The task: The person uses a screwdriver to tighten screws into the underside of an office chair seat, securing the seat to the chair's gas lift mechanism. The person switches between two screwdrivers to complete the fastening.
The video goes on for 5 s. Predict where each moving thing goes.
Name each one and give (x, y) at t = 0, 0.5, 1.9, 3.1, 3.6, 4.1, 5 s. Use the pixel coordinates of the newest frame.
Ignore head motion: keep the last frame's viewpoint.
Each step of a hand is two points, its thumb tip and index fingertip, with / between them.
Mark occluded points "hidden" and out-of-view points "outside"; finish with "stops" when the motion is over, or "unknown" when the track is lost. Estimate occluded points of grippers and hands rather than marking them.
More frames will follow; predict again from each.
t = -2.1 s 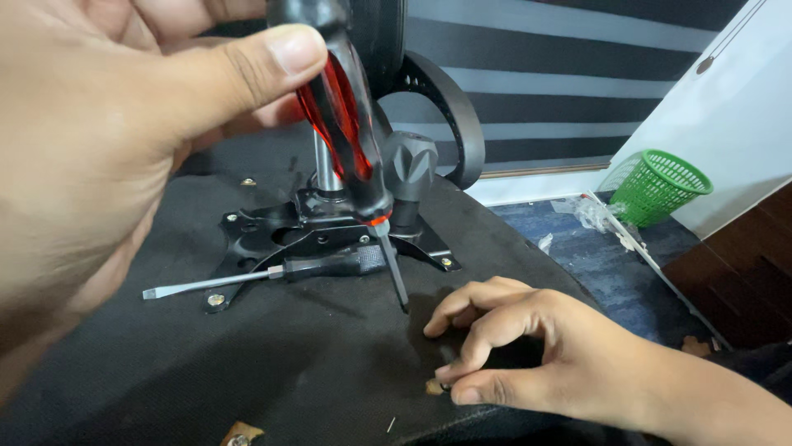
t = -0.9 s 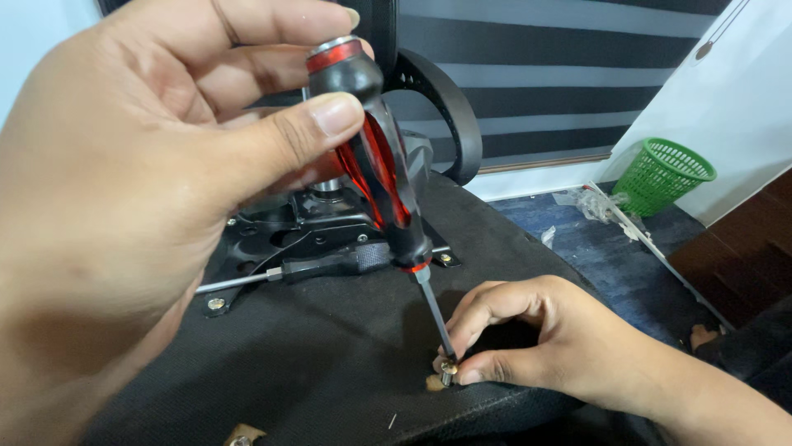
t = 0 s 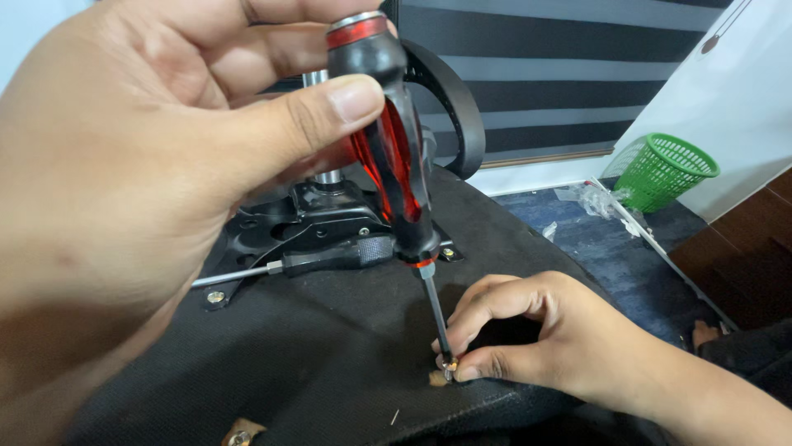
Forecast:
red and black screwdriver: (400, 180) (421, 194) (506, 216) (493, 223) (459, 207) (443, 202) (433, 212)
left hand: (349, 92)/(370, 16) (396, 124)/(417, 40) (533, 151)/(563, 58) (617, 146)/(550, 83) (523, 89)/(476, 74) (480, 79)/(466, 72) (460, 74)/(447, 69)
right hand: (465, 381)/(451, 362) (468, 392)/(460, 377) (465, 387)/(455, 383) (459, 348)/(440, 346) (436, 344)/(454, 339) (468, 206)/(419, 173) (433, 166)/(403, 157)

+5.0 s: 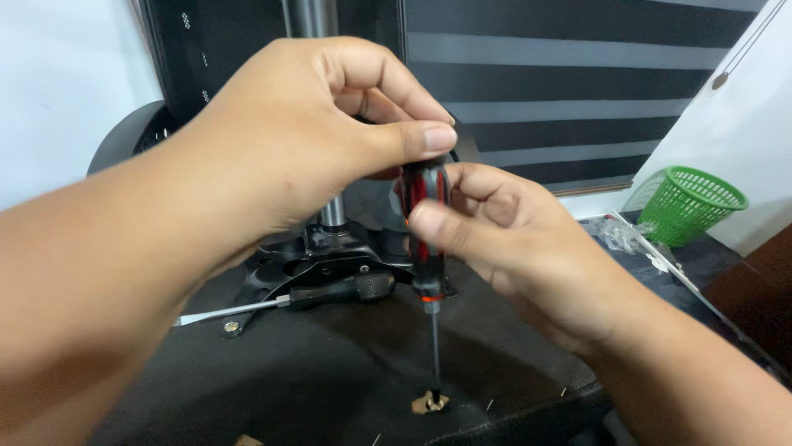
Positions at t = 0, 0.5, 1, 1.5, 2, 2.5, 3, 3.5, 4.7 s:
red and black screwdriver: (427, 251) (438, 257) (440, 264) (441, 257) (451, 262) (454, 262) (462, 266) (468, 250) (466, 247)
left hand: (440, 137)/(432, 132) (467, 140)/(450, 132) (485, 136)/(455, 148) (478, 143)/(476, 149) (497, 155)/(500, 153) (476, 158)/(501, 155) (542, 155)/(531, 152) (540, 166)/(526, 157) (519, 163)/(500, 144)
right hand: (424, 212)/(401, 204) (430, 208)/(405, 179) (430, 212)/(407, 170) (441, 221)/(418, 178) (447, 228)/(425, 164) (469, 238)/(436, 170) (470, 249)/(430, 169) (459, 276)/(437, 181) (448, 274)/(426, 230)

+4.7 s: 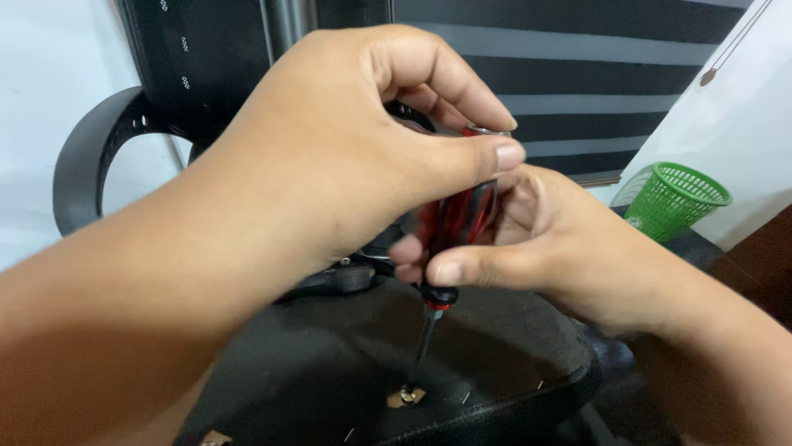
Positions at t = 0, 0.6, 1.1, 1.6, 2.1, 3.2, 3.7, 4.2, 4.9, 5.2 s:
red and black screwdriver: (454, 238) (442, 230) (439, 247) (446, 258) (451, 248) (457, 249) (460, 258) (456, 255) (454, 267) (461, 250)
small metal screw: (408, 396) (415, 395) (418, 395) (429, 395) (442, 393) (469, 392) (466, 396) (459, 394) stops
left hand: (511, 149)/(492, 130) (486, 140)/(478, 123) (491, 139)/(473, 120) (500, 139)/(494, 130) (497, 137)/(482, 136) (488, 138)/(487, 140) (490, 153)/(491, 129) (488, 152)/(485, 121) (497, 157)/(483, 122) (506, 145)/(483, 131)
right hand: (435, 267)/(414, 220) (438, 251)/(416, 175) (449, 215)/(405, 180) (453, 225)/(410, 198) (461, 215)/(423, 175) (483, 230)/(428, 198) (462, 218)/(421, 223) (461, 228)/(421, 215) (458, 243)/(421, 218) (491, 208)/(434, 183)

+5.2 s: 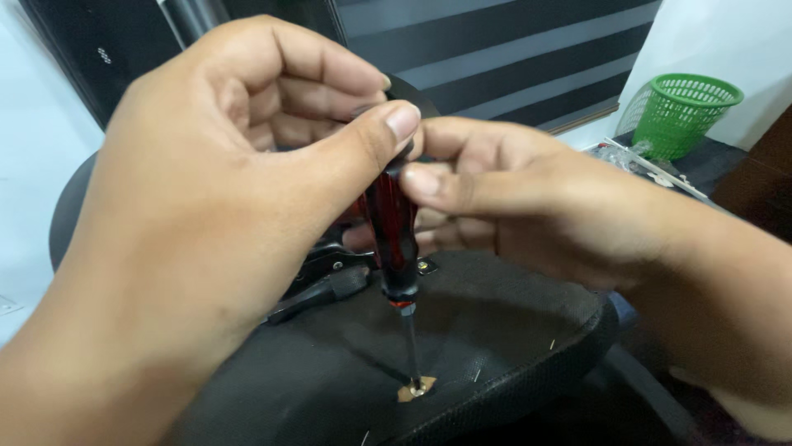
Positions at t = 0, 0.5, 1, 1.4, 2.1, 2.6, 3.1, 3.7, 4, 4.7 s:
red and black screwdriver: (394, 238) (384, 242) (382, 241) (391, 223) (388, 243) (364, 241) (347, 255) (343, 238) (342, 255) (330, 245)
small metal screw: (417, 390) (413, 393) (408, 395) (409, 387) (407, 390) (397, 396) (390, 394) (389, 398) (398, 397) (406, 392)
left hand: (402, 113)/(385, 102) (377, 110)/(376, 118) (399, 111)/(396, 126) (420, 122)/(393, 98) (404, 104)/(403, 103) (319, 123)/(335, 99) (310, 151)/(307, 113) (342, 158)/(333, 139) (282, 162)/(301, 106) (248, 138)/(278, 114)
right hand: (403, 186)/(359, 170) (401, 206)/(362, 189) (401, 226)/(352, 207) (375, 245)/(360, 197) (393, 207)/(359, 187) (360, 164)/(303, 83) (321, 209)/(284, 163) (322, 258)/(329, 175) (333, 226)/(305, 189) (318, 254)/(295, 230)

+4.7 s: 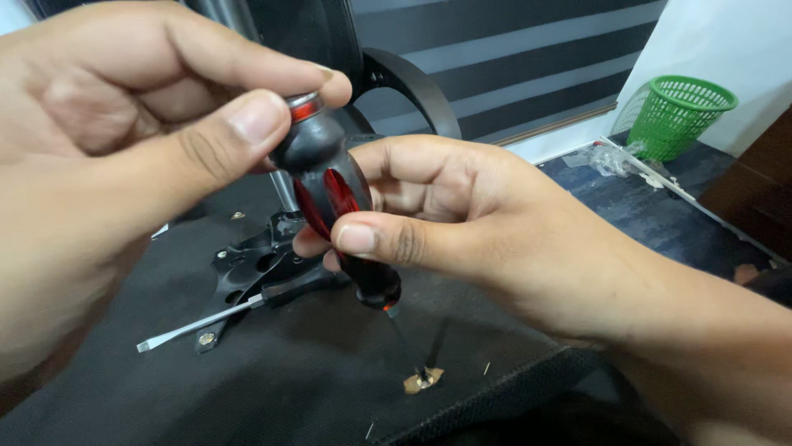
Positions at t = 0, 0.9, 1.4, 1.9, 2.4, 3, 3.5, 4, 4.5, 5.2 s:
red and black screwdriver: (349, 221) (360, 224) (356, 227) (364, 229) (373, 219) (376, 224) (391, 223) (408, 219) (394, 222) (402, 219)
left hand: (268, 95)/(301, 73) (300, 104)/(309, 68) (310, 109)/(312, 83) (317, 116)/(328, 88) (346, 104)/(345, 89) (359, 92)/(364, 85) (365, 117)/(380, 73) (379, 118)/(385, 76) (381, 121)/(382, 71) (397, 111)/(381, 89)
right hand: (340, 229)/(310, 203) (365, 259)/(334, 210) (374, 264)/(346, 227) (355, 283)/(371, 229) (368, 273)/(361, 224) (362, 310)/(357, 243) (375, 277)/(383, 218) (391, 266)/(354, 180) (407, 253)/(358, 196) (377, 262)/(360, 176)

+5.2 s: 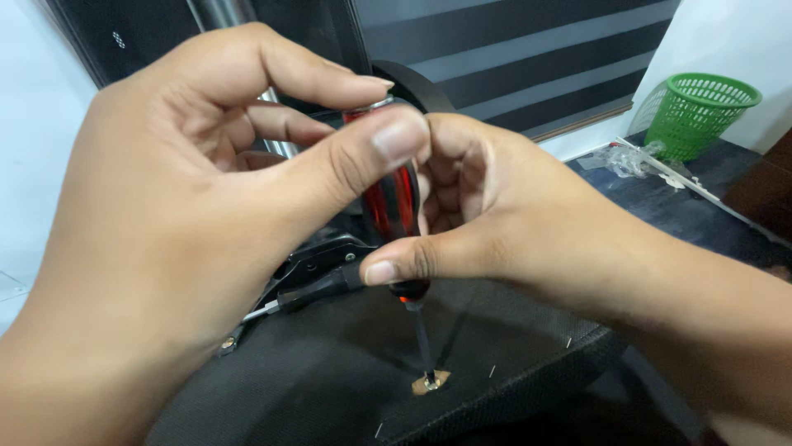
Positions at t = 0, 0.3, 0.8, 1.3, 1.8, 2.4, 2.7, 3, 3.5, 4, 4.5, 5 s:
red and black screwdriver: (397, 225) (376, 231) (381, 234) (380, 221) (381, 217) (371, 220) (352, 227) (354, 225) (359, 228) (365, 231) (367, 220) (374, 228)
small metal screw: (432, 383) (428, 387) (431, 385) (421, 384) (419, 384) (400, 383) (388, 382) (377, 381) (385, 380) (374, 386) (381, 382) (386, 384)
left hand: (385, 127)/(371, 107) (354, 125)/(338, 104) (371, 132)/(349, 112) (382, 100)/(374, 109) (369, 130)/(372, 112) (338, 137)/(350, 98) (310, 116)/(329, 108) (349, 121)/(352, 125) (315, 118)/(347, 76) (338, 112)/(371, 101) (366, 104)/(388, 80) (342, 107)/(380, 79)
right hand: (376, 267)/(360, 187) (390, 252)/(358, 205) (384, 227)/(358, 210) (374, 237)/(345, 198) (372, 227)/(358, 165) (369, 213)/(344, 171) (364, 197)/(324, 149) (338, 238)/(335, 131) (352, 198)/(332, 152) (363, 206)/(337, 163) (357, 212)/(347, 167) (373, 203)/(382, 165)

